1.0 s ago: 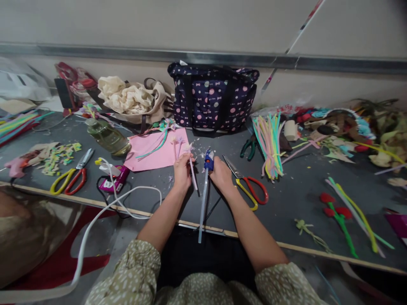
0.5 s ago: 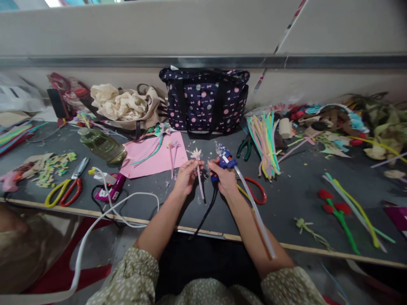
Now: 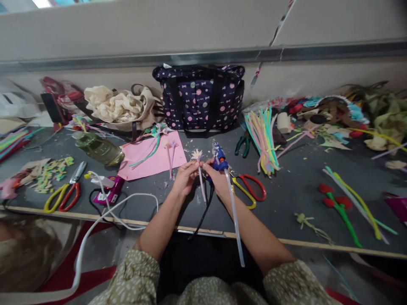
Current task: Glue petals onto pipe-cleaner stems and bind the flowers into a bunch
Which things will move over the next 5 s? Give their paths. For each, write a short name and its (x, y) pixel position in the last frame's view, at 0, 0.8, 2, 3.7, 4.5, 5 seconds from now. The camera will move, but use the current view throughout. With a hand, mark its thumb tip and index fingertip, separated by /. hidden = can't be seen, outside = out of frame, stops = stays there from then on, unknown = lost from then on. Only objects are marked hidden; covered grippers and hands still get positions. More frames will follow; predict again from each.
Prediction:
blue hot glue gun: (220, 159) (219, 160) (225, 158) (233, 157) (222, 158) (241, 174)
pale pink pipe-cleaner flower: (198, 163) (199, 163) (201, 168) (190, 160) (185, 158) (196, 167)
left hand: (200, 164)/(200, 163) (201, 165)/(201, 165) (203, 169)/(204, 171) (192, 159)/(190, 162) (193, 159)/(187, 163) (203, 177)/(200, 177)
right hand: (203, 163)/(207, 164) (204, 165)/(207, 162) (210, 161)/(214, 161) (216, 157)/(218, 159) (209, 163)/(213, 162) (223, 180)/(229, 177)

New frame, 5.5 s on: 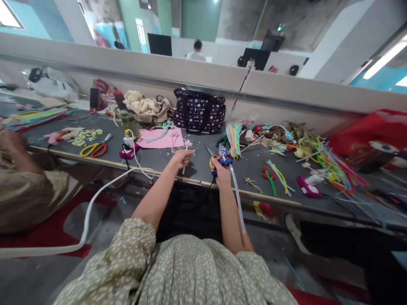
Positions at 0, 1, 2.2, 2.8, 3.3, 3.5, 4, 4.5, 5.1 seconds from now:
blue hot glue gun: (225, 159) hidden (213, 164) (207, 168) (212, 164) (209, 160) (212, 162) (206, 170) (207, 170)
pale pink pipe-cleaner flower: (187, 149) (191, 159) (193, 160) stops
left hand: (196, 153)/(188, 154) (199, 158)/(196, 161) (197, 161)/(196, 164) stops

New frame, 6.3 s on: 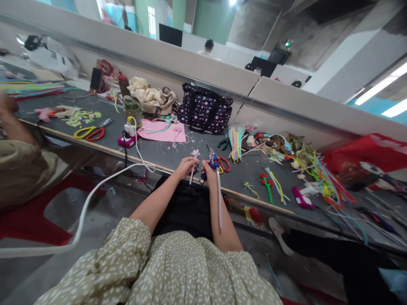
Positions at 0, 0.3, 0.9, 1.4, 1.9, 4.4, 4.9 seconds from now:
blue hot glue gun: (214, 161) (212, 158) (210, 151) (206, 151) (206, 151) hidden (215, 164)

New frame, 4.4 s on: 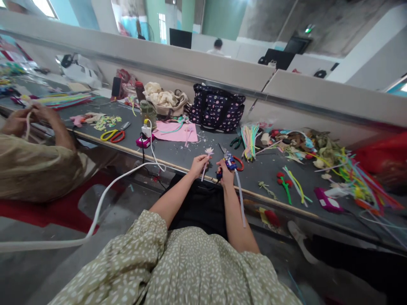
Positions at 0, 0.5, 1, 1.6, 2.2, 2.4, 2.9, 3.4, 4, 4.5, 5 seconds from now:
blue hot glue gun: hidden (228, 162) (225, 160) (226, 165) (223, 166) (223, 167) (225, 167) (228, 165) (239, 164) (221, 140) (171, 127)
pale pink pipe-cleaner flower: (208, 156) (207, 155) (205, 154) (206, 154) (205, 152) (206, 152) (206, 153) (202, 149) (197, 146) (174, 147) (147, 159)
left hand: (211, 156)/(212, 158) (210, 156)/(209, 158) (209, 155)/(206, 157) (208, 155)/(206, 156) (207, 154)/(206, 155) (207, 155)/(206, 155) (207, 155)/(206, 155) (205, 152)/(203, 153) (199, 149)/(198, 150) (178, 150)/(177, 153) (148, 161)/(147, 162)

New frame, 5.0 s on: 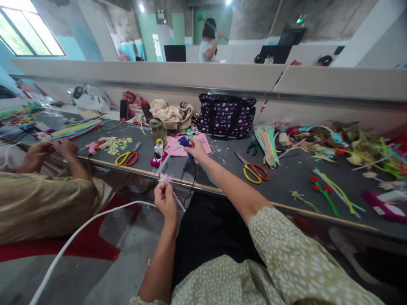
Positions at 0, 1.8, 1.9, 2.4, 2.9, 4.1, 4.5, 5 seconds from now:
blue hot glue gun: (185, 142) (187, 153) stops
pale pink pipe-cleaner flower: (167, 182) (182, 147) (186, 147) (227, 156) (232, 170) (234, 157) (234, 158) (232, 160)
lavender pipe-cleaner flower: hidden hidden (205, 138) (237, 150) (234, 164) (236, 164) (237, 166) (229, 168)
peach pipe-cleaner flower: hidden hidden (203, 133) (246, 155) (246, 168) (253, 179) (259, 179) (269, 177)
left hand: (168, 185)/(168, 185) (188, 150)/(185, 153) (192, 150)/(188, 154) (233, 162)/(230, 163) (240, 172)/(236, 171) (238, 170)/(233, 167) (242, 181)/(244, 180) (238, 179)/(234, 182)

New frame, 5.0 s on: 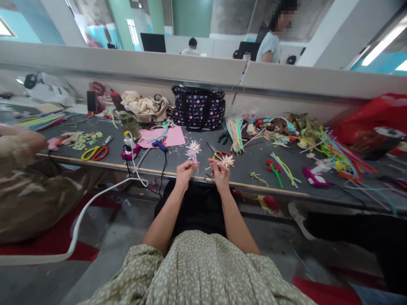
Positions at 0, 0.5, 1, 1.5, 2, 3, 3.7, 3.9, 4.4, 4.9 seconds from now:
pale pink pipe-cleaner flower: (194, 148) (196, 151) (200, 156) (208, 153) (209, 151) (217, 144) (219, 145) (215, 143) (217, 145) (213, 144)
lavender pipe-cleaner flower: (192, 155) (194, 158) (196, 161) (202, 159) (204, 158) stops
peach pipe-cleaner flower: (227, 161) (216, 157) (212, 159) (214, 158) (212, 156) (217, 154) (220, 154) (220, 155) (217, 154) (215, 153)
left hand: (200, 164)/(197, 168) (202, 166)/(201, 165) (204, 168)/(204, 169) (206, 169)/(206, 168) (206, 168)/(206, 169) stops
right hand: (212, 162)/(208, 160) (203, 167)/(204, 164) (205, 168)/(202, 166) (208, 164)/(207, 164) (206, 166)/(206, 167) (210, 162)/(210, 160) (212, 160)/(211, 159) (212, 160)/(212, 159) (208, 166)/(209, 166) (208, 166)/(209, 165)

